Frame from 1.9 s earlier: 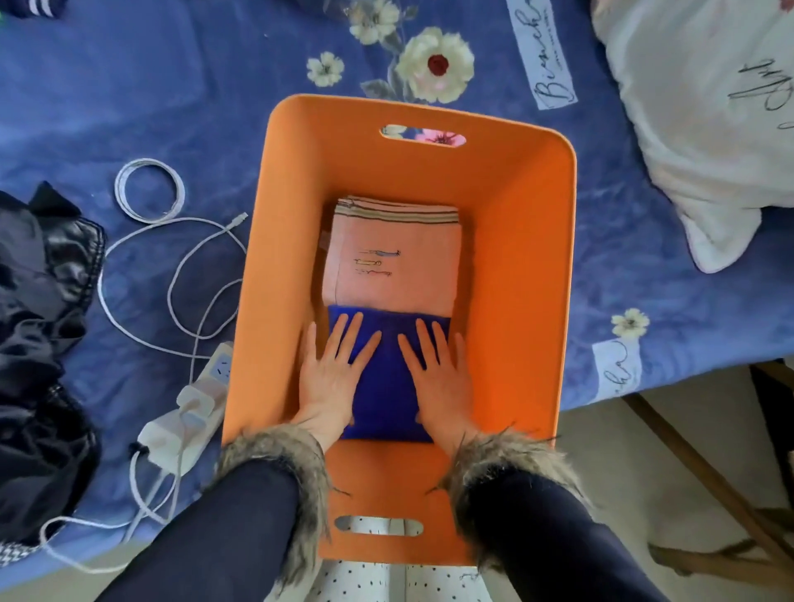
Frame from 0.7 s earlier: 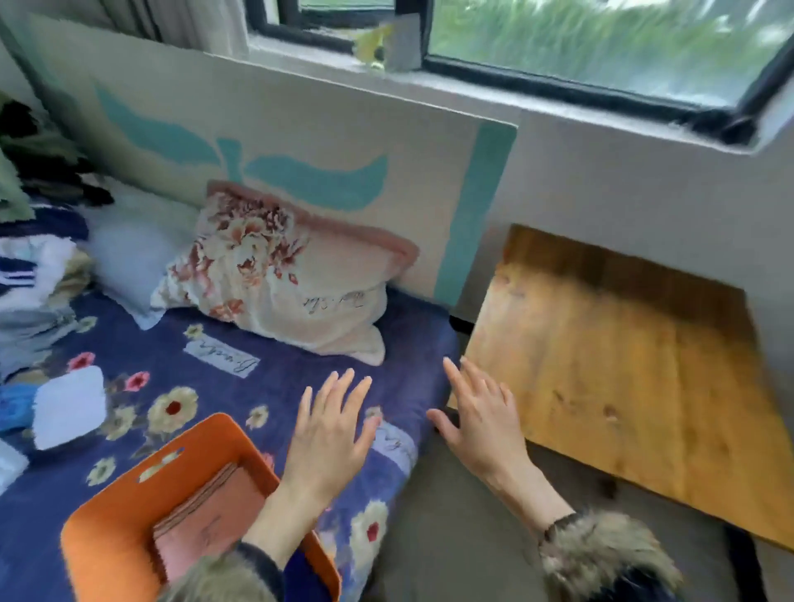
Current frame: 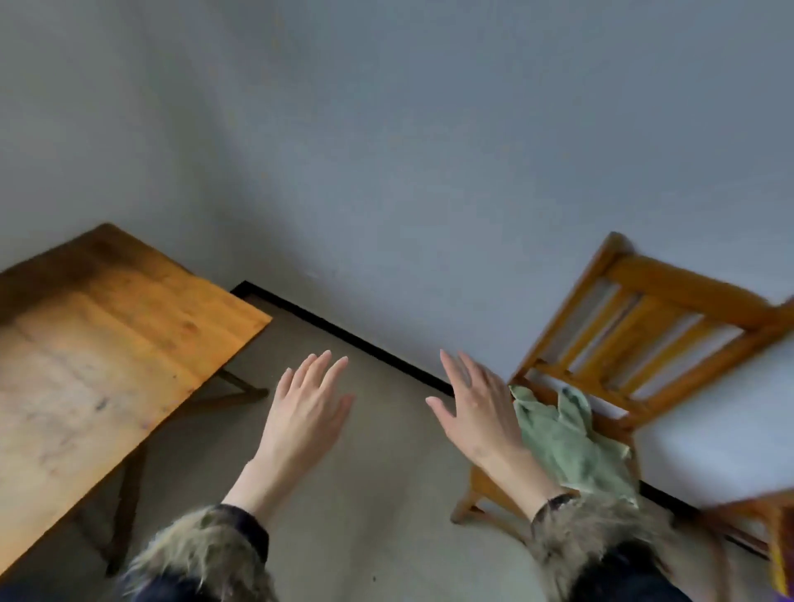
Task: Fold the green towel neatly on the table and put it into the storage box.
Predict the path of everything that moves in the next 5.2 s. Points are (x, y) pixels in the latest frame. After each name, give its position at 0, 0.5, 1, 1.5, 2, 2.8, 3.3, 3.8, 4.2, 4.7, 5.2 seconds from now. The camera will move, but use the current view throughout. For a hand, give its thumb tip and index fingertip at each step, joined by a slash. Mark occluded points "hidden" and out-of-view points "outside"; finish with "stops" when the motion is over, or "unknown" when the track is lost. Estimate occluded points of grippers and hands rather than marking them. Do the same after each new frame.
green striped towel: (571, 444) (571, 444) (571, 444) (561, 444) (592, 428) (640, 361) (530, 368) (243, 363) (5, 394) outside (44, 351)
left hand: (348, 400)/(340, 366) (565, 386)/(561, 363) (535, 434)/(541, 422) (532, 487)/(540, 478) (573, 411)/(576, 407) (642, 292)/(645, 291) (544, 265)/(547, 271) (88, 249)/(99, 255) outside outside outside
right hand: (428, 394)/(446, 348) (607, 411)/(616, 382) (582, 462)/(585, 449) (566, 496)/(572, 483) (620, 471)/(620, 460) (677, 282)/(667, 277) (558, 274)/(559, 282) (242, 271)/(259, 277) (92, 279)/(117, 285) (17, 241)/(31, 245) (47, 312)/(46, 307)

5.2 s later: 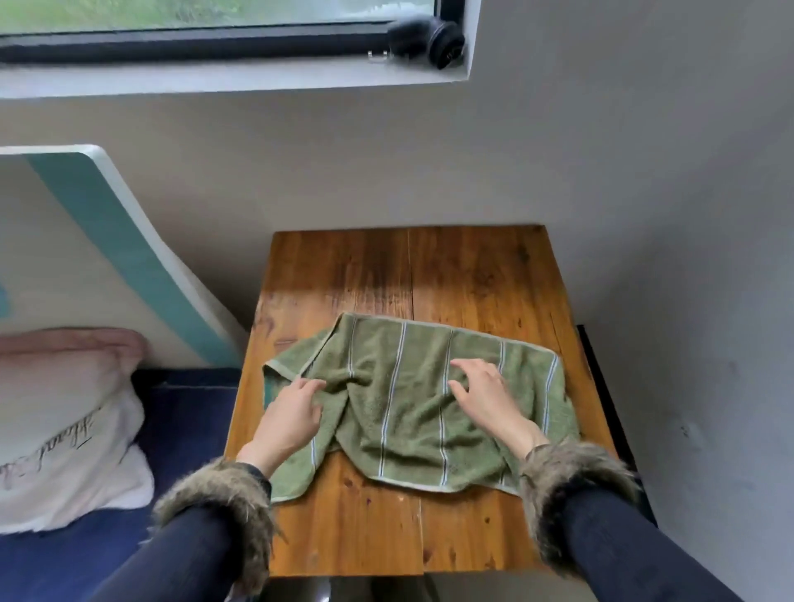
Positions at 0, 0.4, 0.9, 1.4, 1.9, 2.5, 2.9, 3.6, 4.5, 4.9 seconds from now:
green striped towel: (417, 403) (415, 399) (402, 388) (385, 382) (390, 391) (386, 391) (394, 395) (416, 388) (430, 385) (415, 387)
left hand: (318, 400)/(324, 377) (330, 424)/(311, 391) (279, 447)/(275, 405) (272, 346)/(269, 317) (295, 425)/(296, 396) (359, 448)/(362, 415) (424, 429)/(425, 398) (493, 431)/(489, 395) (499, 402)/(499, 396) (519, 412)/(513, 420)
right hand: (451, 377)/(452, 356) (400, 422)/(415, 381) (412, 402)/(422, 363) (341, 422)/(361, 368) (324, 495)/(338, 424) (418, 429)/(432, 406) (515, 407)/(529, 385) (532, 444)/(535, 412) (586, 404)/(581, 406) (570, 379)/(564, 382)

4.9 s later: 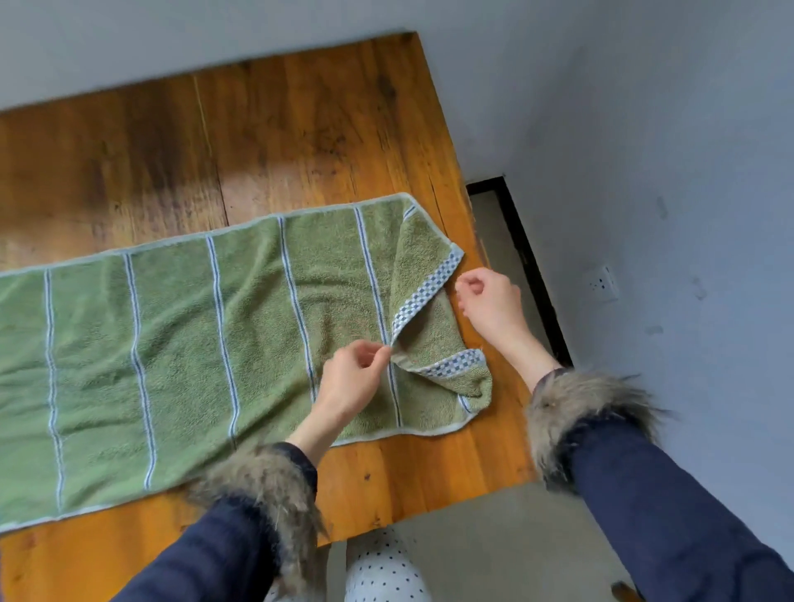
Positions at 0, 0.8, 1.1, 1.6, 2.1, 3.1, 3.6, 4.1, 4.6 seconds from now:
green striped towel: (230, 348) (165, 372) (35, 421) (23, 429) (74, 407) (58, 405) (14, 427) outside outside
left hand: (390, 342)/(389, 349) (272, 341)/(280, 354) (55, 379)/(76, 389) outside outside outside outside outside unknown
right hand: (456, 280)/(449, 285) (379, 208)/(377, 214) (66, 204)/(81, 220) outside outside outside outside outside unknown

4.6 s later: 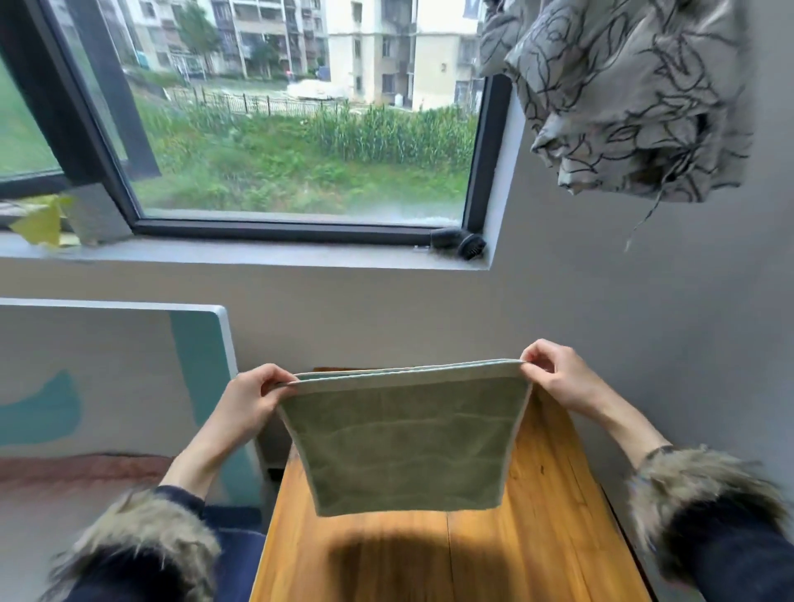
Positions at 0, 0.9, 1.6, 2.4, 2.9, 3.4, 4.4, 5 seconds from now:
green striped towel: (403, 441) (418, 439) (430, 372) (432, 532) (426, 516) stops
left hand: (295, 389)/(300, 388) (312, 377)/(325, 369) (325, 343)/(333, 342) (344, 533)/(347, 534) (352, 470)/(351, 471) (349, 473)/(347, 476) (395, 511)/(392, 481) (352, 516)/(344, 494)
right hand: (519, 365)/(521, 369) (525, 371)/(512, 365) (535, 339)/(525, 338) (525, 528)/(523, 532) (496, 468)/(494, 469) (492, 464)/(490, 464) (450, 508)/(456, 478) (434, 512)/(438, 481)

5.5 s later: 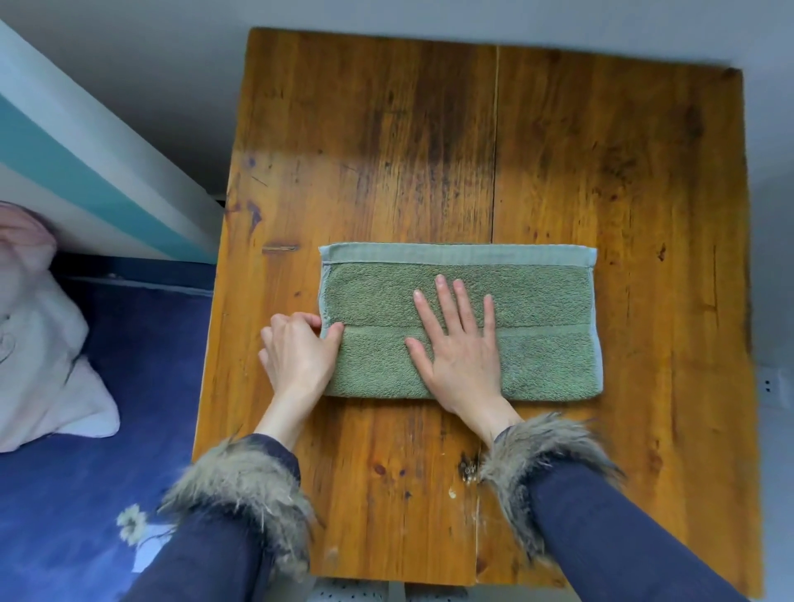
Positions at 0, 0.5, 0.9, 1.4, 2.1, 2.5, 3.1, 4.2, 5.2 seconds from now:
green striped towel: (459, 323) (460, 323) (523, 327) (529, 316) (535, 320) (532, 317) (533, 317) (528, 321) (433, 423)
left hand: (336, 318)/(316, 320) (342, 325)/(335, 310) (498, 295)/(485, 266) (602, 313)/(590, 287) (520, 332)/(510, 286) (537, 343)/(527, 296) (535, 325)/(539, 280) (487, 305)/(458, 304) (353, 429)/(337, 407)
right hand: (410, 337)/(421, 292) (414, 335)/(422, 286) (571, 369)/(570, 326) (601, 376)/(578, 360) (585, 302)/(587, 312) (597, 301)/(587, 307) (564, 317)/(566, 275) (578, 309)/(592, 306) (486, 375)/(473, 346)

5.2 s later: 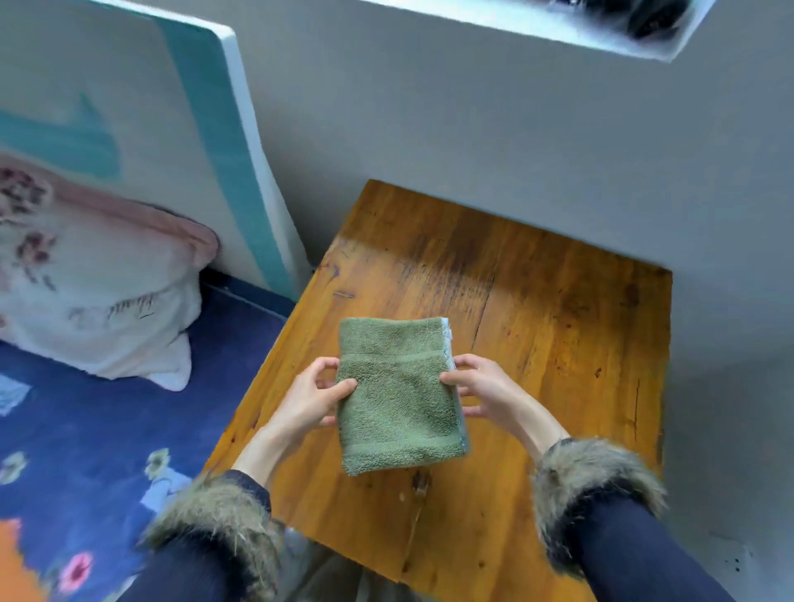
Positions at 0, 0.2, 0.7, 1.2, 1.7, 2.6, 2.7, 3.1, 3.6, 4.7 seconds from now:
green striped towel: (399, 393) (238, 421) outside outside outside outside outside outside outside outside
left hand: (356, 378)/(352, 365) (224, 399)/(216, 386) outside outside outside outside outside outside outside outside
right hand: (438, 378)/(437, 365) (327, 370)/(327, 356) outside outside outside outside outside outside outside outside

